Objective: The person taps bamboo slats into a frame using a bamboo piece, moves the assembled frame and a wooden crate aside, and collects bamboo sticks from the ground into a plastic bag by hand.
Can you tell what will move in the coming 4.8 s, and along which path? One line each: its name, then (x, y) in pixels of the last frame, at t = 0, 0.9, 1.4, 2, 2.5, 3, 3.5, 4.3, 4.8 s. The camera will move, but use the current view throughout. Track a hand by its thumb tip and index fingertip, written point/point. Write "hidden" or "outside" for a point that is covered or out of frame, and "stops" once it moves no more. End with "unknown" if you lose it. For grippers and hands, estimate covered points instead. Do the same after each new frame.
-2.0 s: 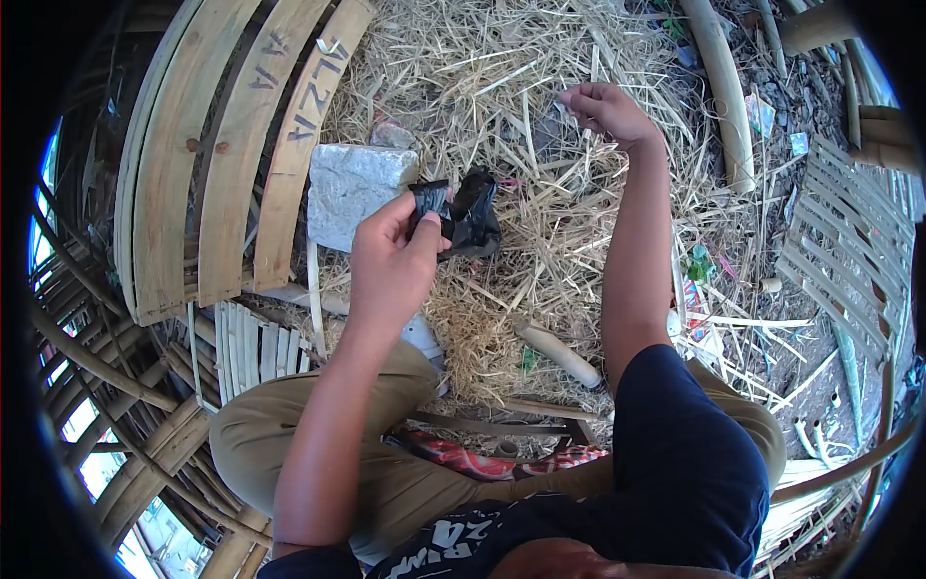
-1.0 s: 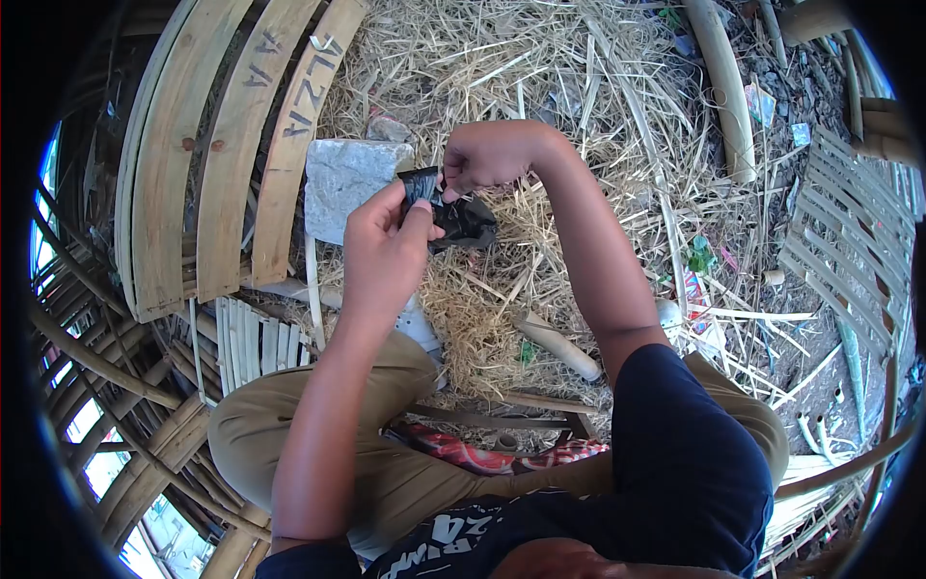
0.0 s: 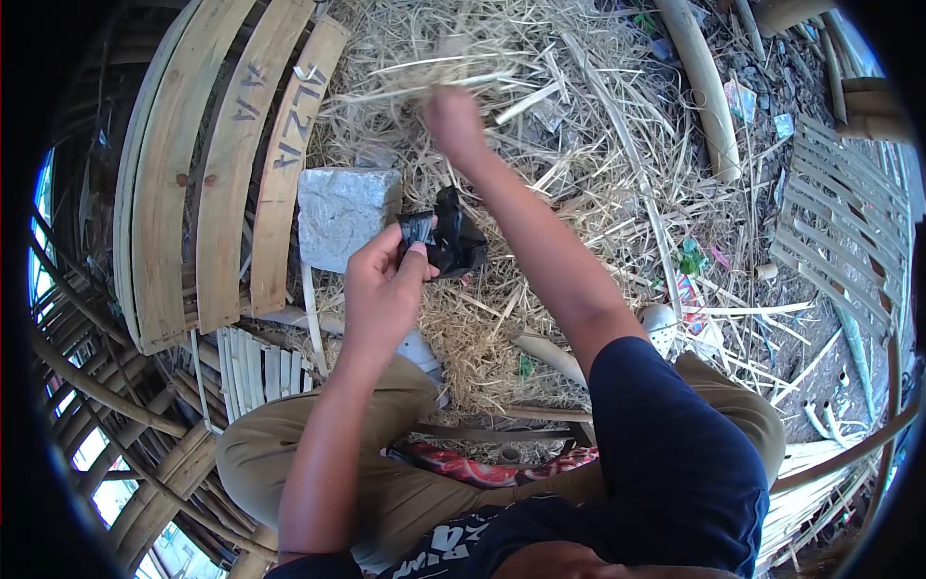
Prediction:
black plastic bag: (447, 239) (454, 237) (469, 233) (468, 225) (473, 221) (473, 221) (472, 223) (447, 228) (477, 243)
thin bamboo sliver: hidden hidden hidden hidden hidden hidden hidden (572, 95) (491, 182)
left hand: (421, 248)/(434, 219) (433, 251)/(447, 227) (454, 241)/(468, 221) (455, 228)/(468, 210) (454, 224)/(468, 207) (453, 223)/(467, 208) (453, 226)/(467, 211) (433, 223)/(427, 210) (468, 230)/(464, 232)
right hand: (433, 108)/(434, 103) (603, 127)/(603, 120) (548, 96)/(554, 80) (471, 183)/(494, 189) (557, 134)/(546, 121) (542, 150)/(537, 140) (528, 126)/(519, 122) (548, 104)/(548, 108) (474, 224)/(468, 212)

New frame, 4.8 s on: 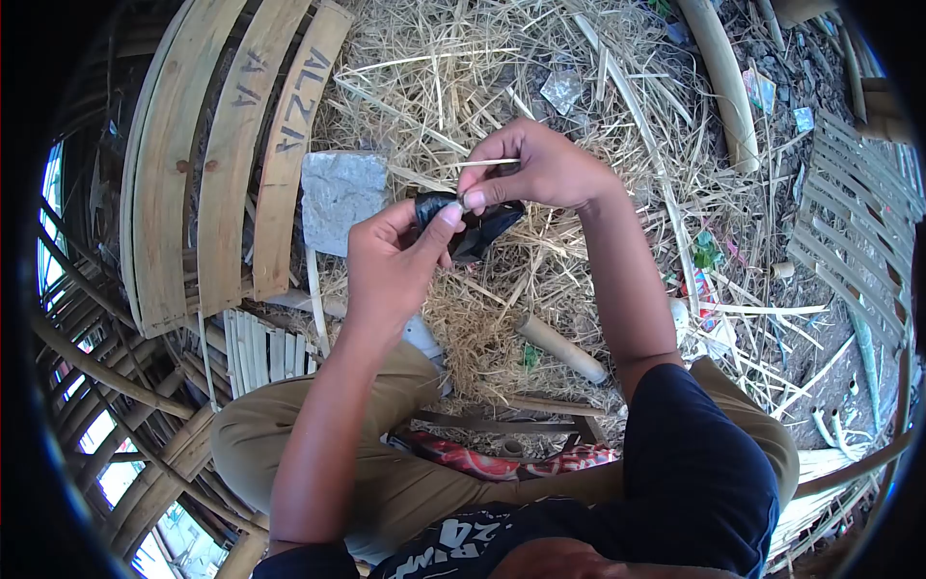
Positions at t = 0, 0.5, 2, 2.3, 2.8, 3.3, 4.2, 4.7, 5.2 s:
black plastic bag: (472, 226) (467, 226) (469, 252) (469, 256) (466, 267) (467, 259) stops
left hand: (460, 212)/(459, 215) (441, 206)/(444, 229) (426, 243)/(430, 268) (441, 252)/(441, 276) (444, 253)/(446, 276) (447, 255)/(448, 276) (436, 240)/(441, 262) stops
right hand: (468, 206)/(463, 193) (680, 60)/(705, 43) (540, 133)/(555, 125) (495, 175)/(505, 150) (509, 203)/(510, 200) (535, 126)/(536, 132) (540, 126)/(543, 126) (536, 124)/(536, 125) (547, 121)/(550, 121)

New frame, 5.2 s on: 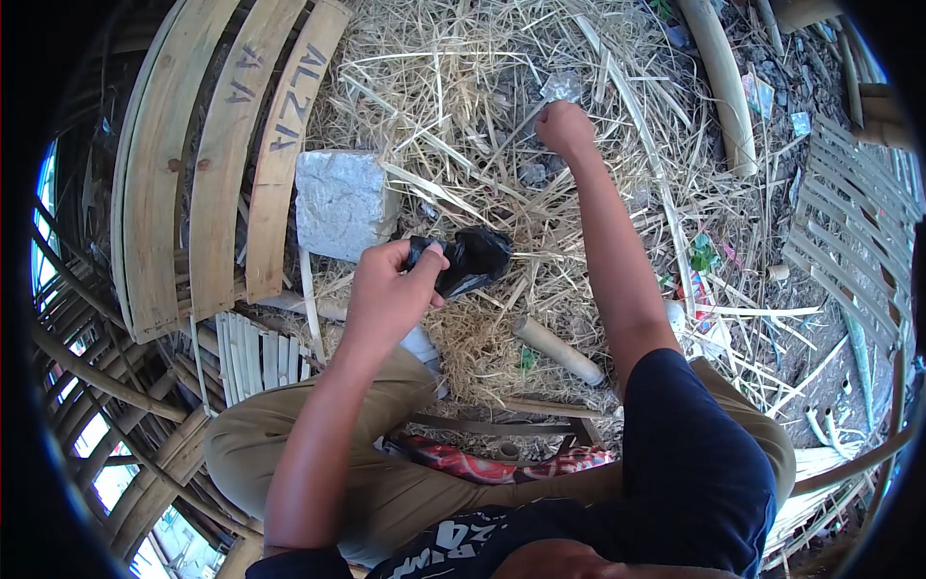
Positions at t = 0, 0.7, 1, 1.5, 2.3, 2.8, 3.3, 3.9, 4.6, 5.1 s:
black plastic bag: (467, 259) (466, 257) (467, 257) (458, 262) (473, 254) (473, 252) (472, 252) (471, 254) (480, 256) (484, 250)
left hand: (438, 245)/(443, 267) (439, 247)/(443, 268) (442, 242)/(446, 264) (421, 230)/(435, 249) (430, 233)/(441, 251) (429, 234)/(440, 253) (427, 235)/(439, 253) (430, 235)/(440, 252) (432, 237)/(443, 255) (442, 237)/(451, 254)
right hand: (546, 122)/(549, 122) (547, 115)/(553, 118) (547, 110)/(546, 117) (468, 254)/(460, 246) (557, 160)/(550, 159) (549, 169)/(557, 156) (555, 163)/(555, 157) (554, 140)/(555, 136) (575, 207)/(582, 198) (551, 181)/(554, 155)

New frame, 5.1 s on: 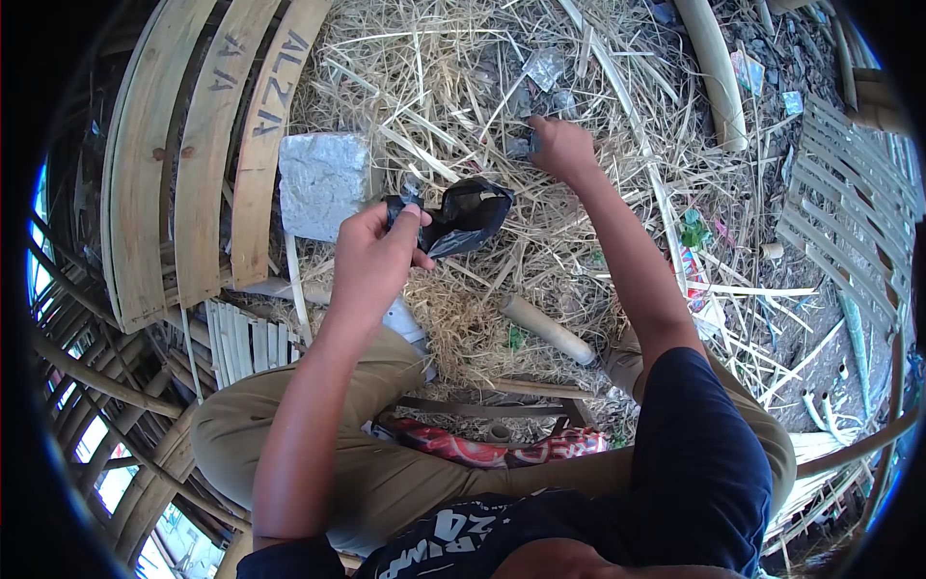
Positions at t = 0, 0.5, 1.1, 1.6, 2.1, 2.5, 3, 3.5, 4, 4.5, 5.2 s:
black plastic bag: (460, 219) (455, 218) (458, 214) (454, 214) (454, 211) (440, 228) (445, 224) (446, 224) stops
large grey stone: (545, 142) (545, 142) (545, 142) (545, 142) (545, 142) (545, 142) (552, 129) (559, 116) (612, 55) (600, 63) (601, 89)
small grey stone: (518, 148) (518, 148) (525, 148) (529, 121) (491, 65) stops
right hand: (535, 155)/(537, 130) (535, 146)/(535, 126) (538, 147)/(527, 129) (530, 130)/(532, 120) (502, 195)/(508, 192) (490, 189)/(508, 182) (543, 166)/(546, 146) (560, 128)/(556, 101) (631, 60)/(625, 54) (617, 82)/(609, 65) (543, 148)/(548, 140)

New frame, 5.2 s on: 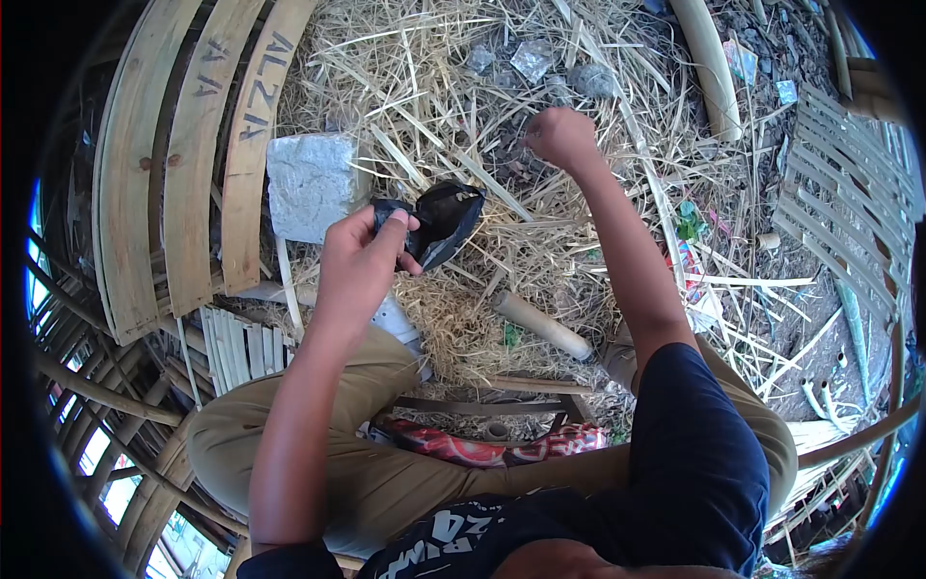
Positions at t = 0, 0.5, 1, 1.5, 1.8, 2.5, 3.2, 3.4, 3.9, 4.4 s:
right hand: (533, 142)/(538, 134) (522, 147)/(534, 133) (554, 108)/(565, 110) (483, 167)/(481, 163) (452, 224)/(448, 217) (447, 219)/(444, 210) (545, 115)/(537, 92) (533, 146)/(523, 122) (559, 126)/(561, 116) (556, 137)/(556, 126)

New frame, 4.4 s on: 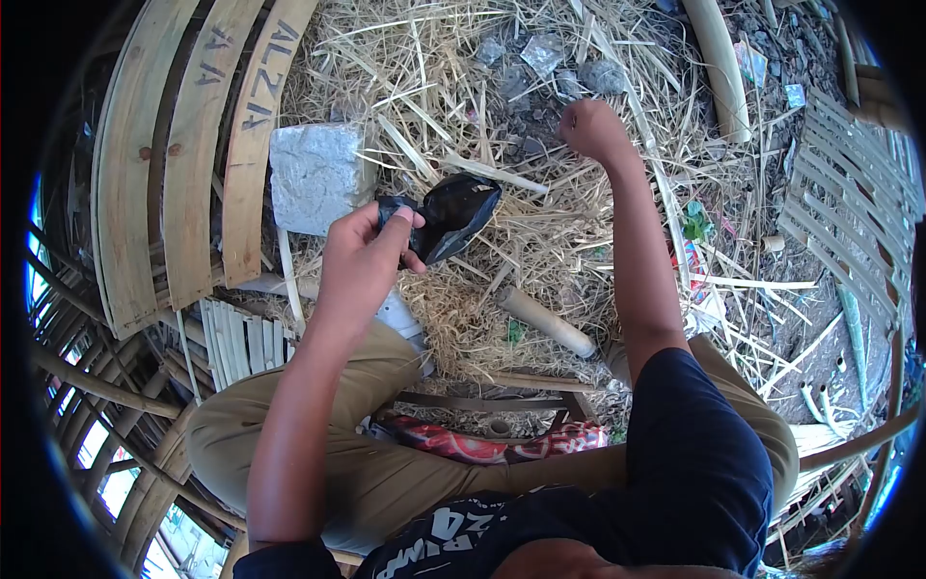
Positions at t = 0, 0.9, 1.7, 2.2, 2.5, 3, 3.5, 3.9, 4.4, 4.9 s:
large grey stone: (602, 78) (602, 78) (602, 78) (602, 78) (602, 78) (602, 78) (599, 74) (660, 68) (617, 61) (633, 75)
right hand: (566, 132)/(565, 122) (554, 124)/(560, 125) (474, 178)/(466, 174) (596, 74)/(604, 66) (554, 147)/(556, 124) (529, 158)/(529, 147) (578, 88)/(608, 64) (645, 68)/(677, 61) (615, 67)/(627, 43) (630, 74)/(639, 56)

